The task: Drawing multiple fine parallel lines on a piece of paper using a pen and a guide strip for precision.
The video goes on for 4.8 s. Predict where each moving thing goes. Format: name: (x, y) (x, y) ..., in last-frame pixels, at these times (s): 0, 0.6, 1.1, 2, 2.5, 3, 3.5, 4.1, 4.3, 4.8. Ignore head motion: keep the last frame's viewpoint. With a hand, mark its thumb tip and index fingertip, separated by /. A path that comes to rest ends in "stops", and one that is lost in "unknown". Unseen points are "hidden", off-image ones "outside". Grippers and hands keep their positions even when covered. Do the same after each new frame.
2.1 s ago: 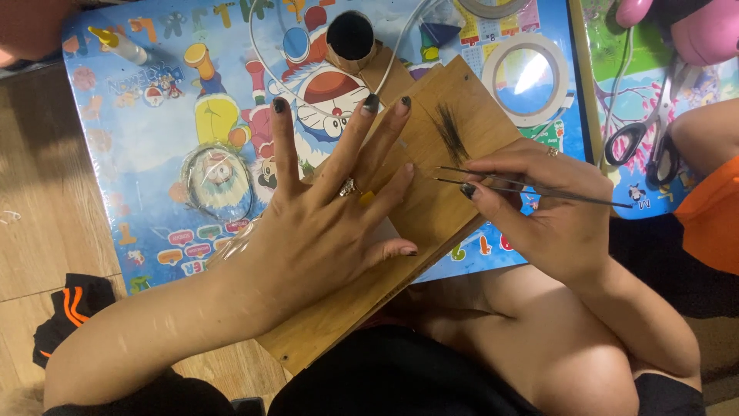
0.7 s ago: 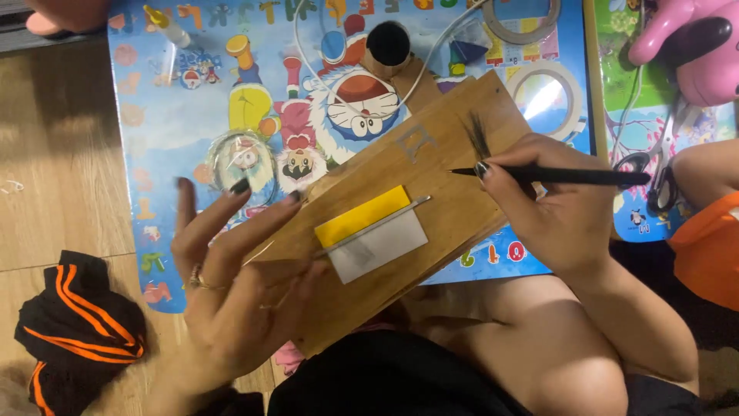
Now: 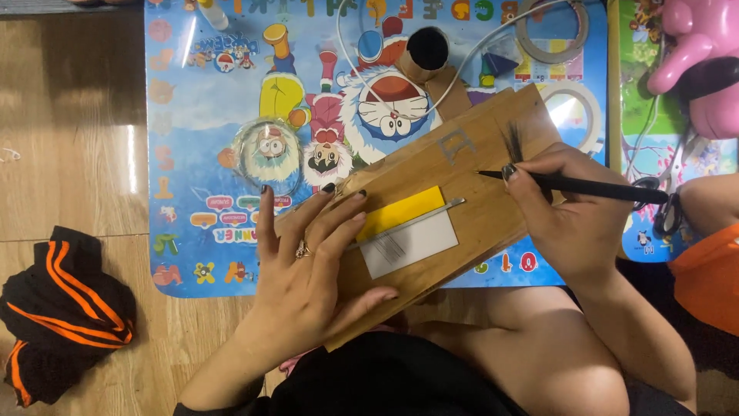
black tweezers: (573, 185) (587, 203) (543, 235) (536, 250) (510, 257) (484, 247) (488, 249) (490, 254) stops
left hand: (400, 290)/(360, 219) (391, 269)/(362, 215) (395, 293)/(368, 229) (394, 291)/(360, 221) (387, 258)/(345, 248) (380, 252)/(337, 253) (379, 252)/(339, 255) (382, 252)/(348, 248) stops
right hand: (517, 167)/(518, 175) (531, 177)/(536, 190) (491, 223)/(493, 225) (483, 236)/(491, 246) (468, 253)/(460, 255) (444, 245)/(450, 246) stops

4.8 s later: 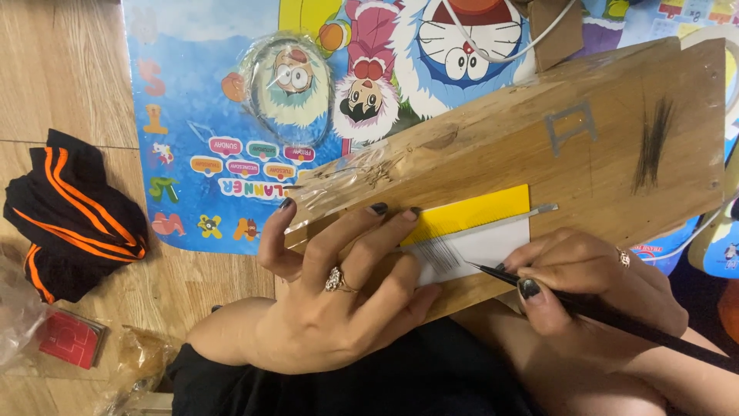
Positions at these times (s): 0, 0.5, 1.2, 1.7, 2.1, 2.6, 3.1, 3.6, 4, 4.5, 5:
black tweezers: (596, 311) (595, 310) (589, 311) (588, 313) outside outside (727, 298) outside (727, 302) (708, 295) outside
left hand: (443, 278)/(397, 270) (439, 279)/(397, 273) (441, 271)/(429, 257) (440, 276)/(446, 244) (448, 285)/(463, 255) (448, 286)/(442, 262) (445, 289)/(439, 273) (443, 291)/(438, 275) (443, 290)/(438, 272) stops
right hand: (525, 284)/(528, 278) (525, 278)/(530, 279) (522, 277)/(524, 276) (519, 285)/(522, 274) (652, 265)/(685, 278) (669, 234)/(677, 231) (660, 232)/(672, 239) outside (654, 235)/(669, 236) (643, 237)/(657, 233) (682, 239)/(685, 254)

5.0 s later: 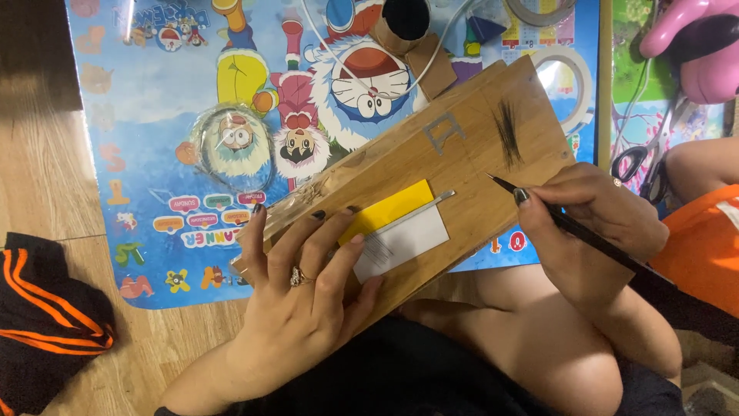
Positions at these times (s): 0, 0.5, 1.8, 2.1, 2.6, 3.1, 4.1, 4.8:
black tweezers: (577, 230) (565, 226) (564, 223) (600, 226) (568, 195) (560, 194) (552, 197) (496, 269)
left hand: (376, 270)/(355, 244) (374, 269)/(355, 242) (372, 271)/(354, 244) (372, 271)/(354, 244) (373, 273)/(353, 244) (372, 276)/(351, 246) (372, 270)/(354, 243) (368, 270)/(321, 274)
right hand: (529, 186)/(533, 195) (513, 189)/(521, 196) (510, 183)/(514, 196) (545, 188)/(557, 198) (506, 163)/(516, 176) (497, 160)/(507, 175) (492, 162)/(503, 173) (451, 267)/(444, 256)

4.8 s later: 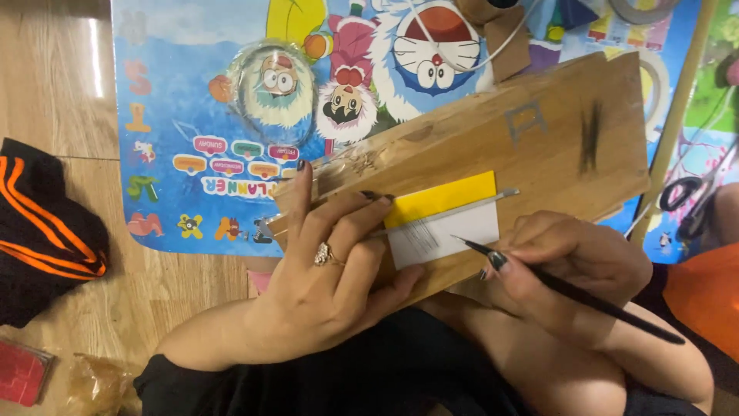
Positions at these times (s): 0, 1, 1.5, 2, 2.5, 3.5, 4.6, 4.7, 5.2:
black tweezers: (566, 289) (533, 289) (534, 292) (533, 300) (524, 297) (517, 288) outside outside (700, 229)
left hand: (422, 263)/(370, 258) (417, 250)/(392, 233) (418, 252)/(398, 230) (421, 250)/(398, 227) (417, 250)/(400, 227) (417, 245)/(430, 216) (421, 256)/(453, 213) (428, 265)/(450, 213) (445, 284)/(450, 225)
right hand: (507, 275)/(506, 264) (488, 271)/(495, 258) (493, 274)/(495, 257) (488, 280)/(471, 271) (481, 274)/(477, 268) (471, 259)/(481, 257) outside/(697, 226) (704, 220)/outside (655, 179)/(671, 192)

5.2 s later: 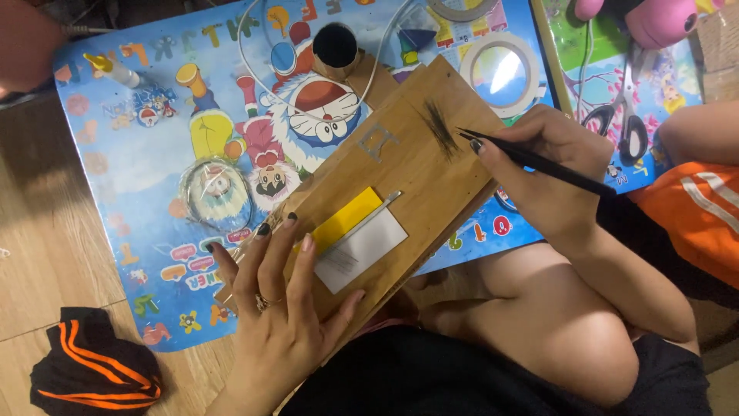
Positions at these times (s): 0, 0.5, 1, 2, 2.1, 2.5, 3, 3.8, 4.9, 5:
black tweezers: (537, 162) (526, 171) (548, 165) (484, 170) (480, 166) (484, 178) (479, 168) (426, 238) (415, 236) (415, 237)
left hand: (363, 288)/(309, 242) (361, 286)/(308, 240) (358, 285)/(306, 241) (346, 283)/(297, 244) (345, 282)/(299, 250) (344, 280)/(301, 251) (342, 282)/(302, 252) (333, 272)/(295, 277) (334, 268)/(308, 260) (335, 269)/(310, 259)
right hand: (486, 139)/(499, 144) (483, 142)/(494, 150) (500, 125)/(507, 138) (422, 160)/(433, 163) (418, 155)/(430, 162) (420, 164)/(433, 172) (417, 155)/(429, 164) (393, 255)/(390, 250) (384, 256)/(377, 244) (385, 258)/(378, 247)

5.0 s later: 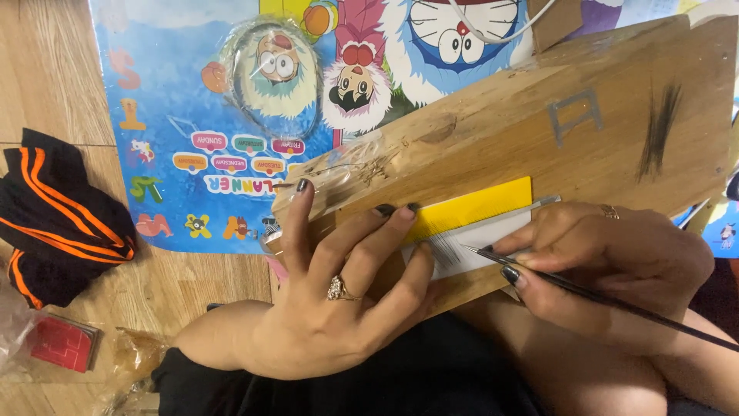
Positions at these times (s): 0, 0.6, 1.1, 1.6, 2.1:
left hand: (443, 274)/(420, 254) (430, 270)/(440, 251) (450, 276)/(450, 240) (449, 279)/(449, 240) (491, 319)/(464, 231)
right hand: (524, 292)/(526, 279) (513, 281)/(528, 279) (512, 282)/(524, 277) (518, 301)/(525, 274) unknown

